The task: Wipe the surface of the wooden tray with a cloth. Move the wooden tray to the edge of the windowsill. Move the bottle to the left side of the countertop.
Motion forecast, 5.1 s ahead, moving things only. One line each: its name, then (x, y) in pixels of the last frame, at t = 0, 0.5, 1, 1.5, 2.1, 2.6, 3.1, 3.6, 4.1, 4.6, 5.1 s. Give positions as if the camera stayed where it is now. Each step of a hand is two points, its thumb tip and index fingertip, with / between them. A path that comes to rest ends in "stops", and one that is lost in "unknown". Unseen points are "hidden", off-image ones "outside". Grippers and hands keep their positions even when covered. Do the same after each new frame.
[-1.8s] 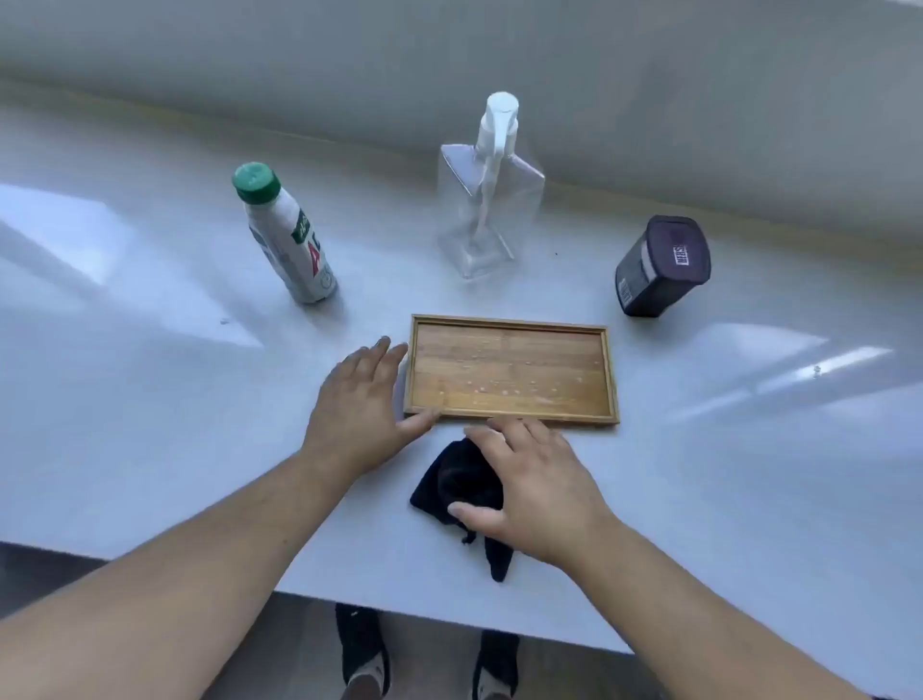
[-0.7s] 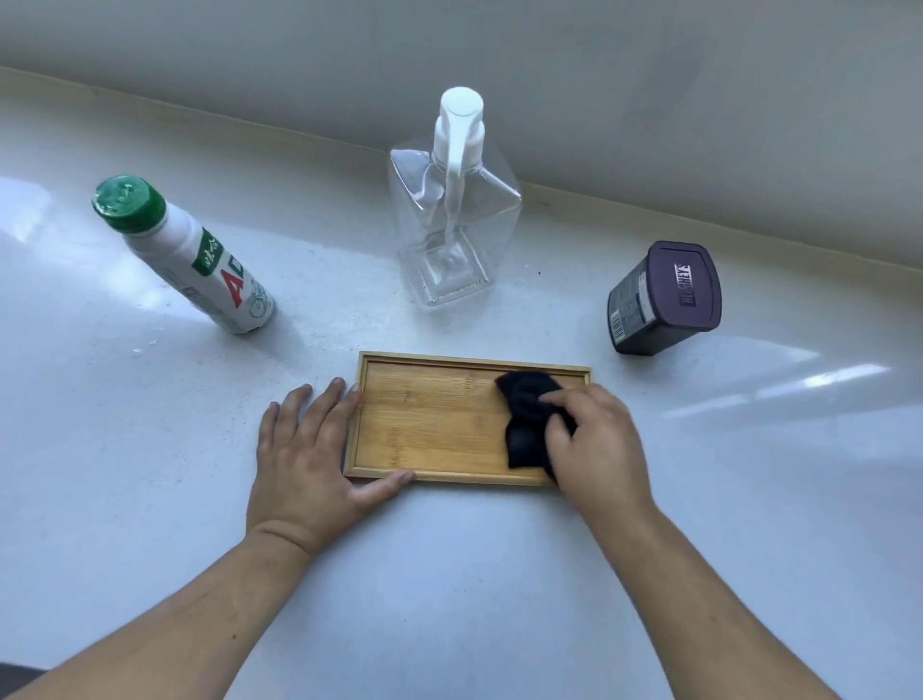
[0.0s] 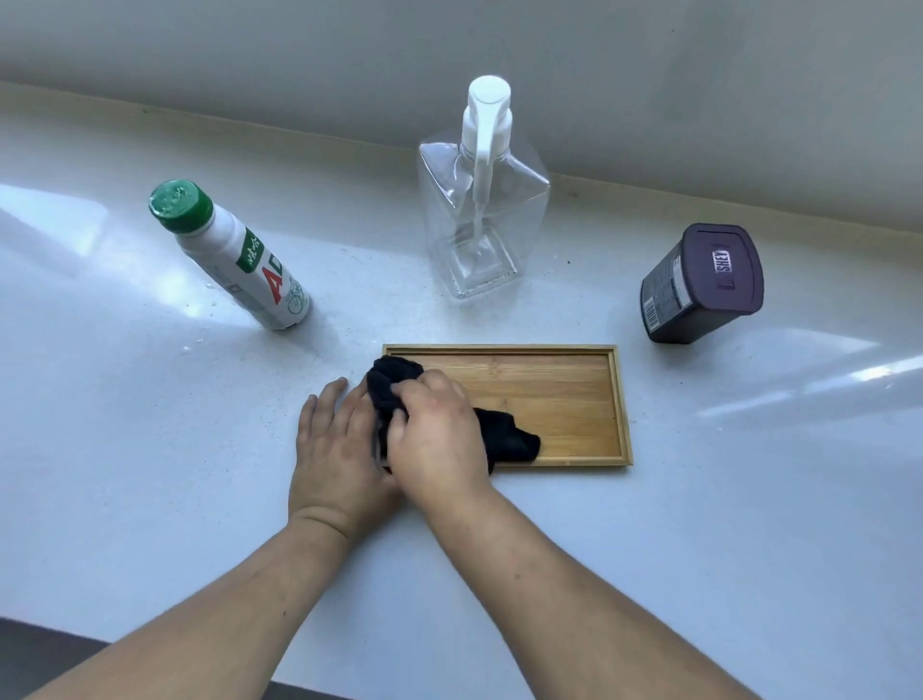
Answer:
black cloth: (440, 416) (464, 470) (481, 525) stops
wooden tray: (503, 406) (503, 406) (495, 410) (686, 462) outside (918, 284) outside stops
white bottle with green cap: (238, 261) (238, 261) (238, 261) (238, 261) (238, 261) (238, 261) (238, 261) (238, 261) (238, 261) (77, 246) outside
left hand: (413, 451)/(374, 392) (426, 455)/(384, 388) (395, 427)/(396, 394) (620, 479)/(614, 453) outside outside/(906, 237) (861, 192)/(796, 119) (46, 472)/(3, 410) (202, 286)/(134, 232) (88, 246)/(54, 226) outside
right hand: (414, 410)/(404, 390) (455, 501)/(436, 479) (601, 406)/(618, 394) (912, 468)/(859, 483) outside outside outside (364, 412)/(410, 319) (291, 303)/(314, 275) (151, 279)/(177, 252) outside

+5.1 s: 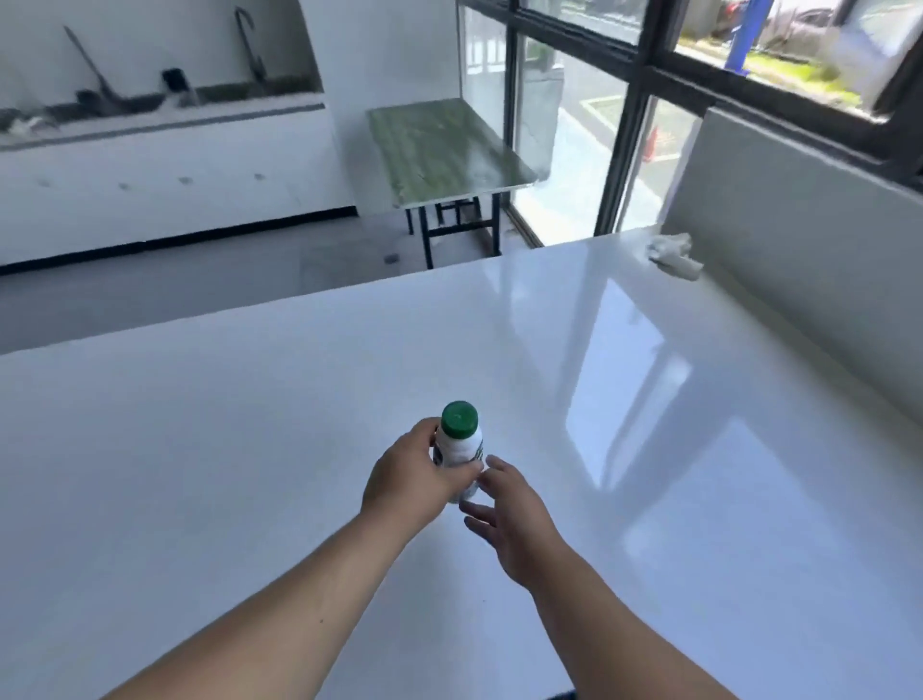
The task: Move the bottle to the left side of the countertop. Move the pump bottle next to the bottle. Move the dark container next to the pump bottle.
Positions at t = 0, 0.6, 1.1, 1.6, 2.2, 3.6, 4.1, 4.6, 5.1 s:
white bottle with green cap: (459, 450) (175, 495) (131, 495) stops
clear pump bottle: outside outside outside outside outside (331, 479) (318, 494) stops
left hand: (481, 462)/(458, 434) (217, 508)/(202, 467) (503, 449)/(491, 372) outside outside (303, 514)/(281, 441) (311, 438)/(299, 385) (837, 611)/(806, 502) unknown
right hand: (475, 481)/(484, 460) (234, 518)/(256, 502) (602, 491)/(659, 439) unknown

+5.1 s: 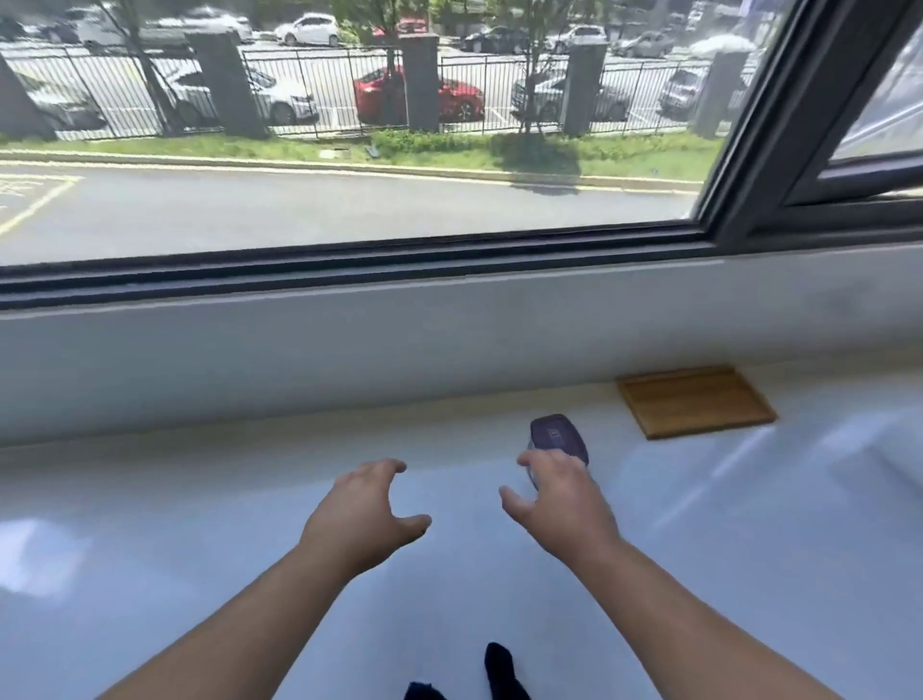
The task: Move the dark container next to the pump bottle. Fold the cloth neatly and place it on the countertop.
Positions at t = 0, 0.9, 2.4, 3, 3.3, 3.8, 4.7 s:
dark purple container: (558, 443) (517, 456) hidden hidden hidden hidden hidden
left hand: (427, 511)/(404, 457) (537, 473)/(516, 408) unknown
right hand: (504, 488)/(519, 463) (541, 456)/(534, 465) unknown

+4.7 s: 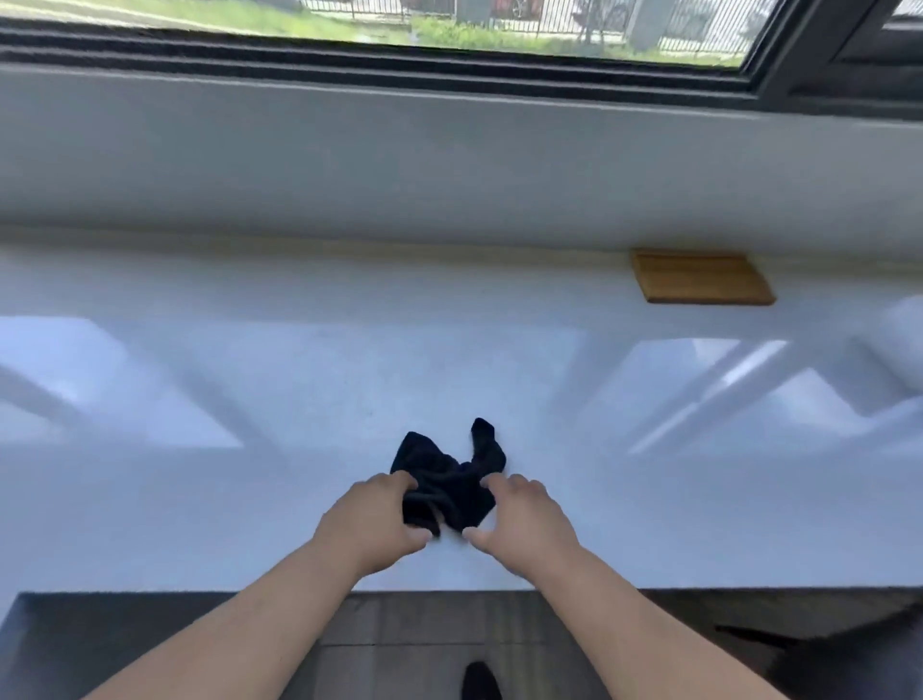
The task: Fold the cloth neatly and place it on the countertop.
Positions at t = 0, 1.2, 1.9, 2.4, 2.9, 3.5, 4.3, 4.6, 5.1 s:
black cloth: (448, 481) (438, 226) (507, 185) (573, 106) (558, 153) (549, 161) (541, 179) (540, 196) (548, 156)
left hand: (426, 530)/(415, 483) (367, 213)/(376, 185) (482, 102)/(488, 158) (521, 104)/(539, 166) (490, 137)/(512, 162) (461, 116)/(459, 112) (456, 135)/(440, 150) (544, 138)/(533, 151) (535, 135)/(536, 161)
right hand: (467, 529)/(484, 487) (505, 133)/(498, 180) (557, 90)/(517, 114) (622, 15)/(570, 36) (629, 75)/(582, 77) (651, 103)/(631, 70) (629, 139)/(632, 158) (531, 141)/(540, 148) (583, 111)/(563, 101)

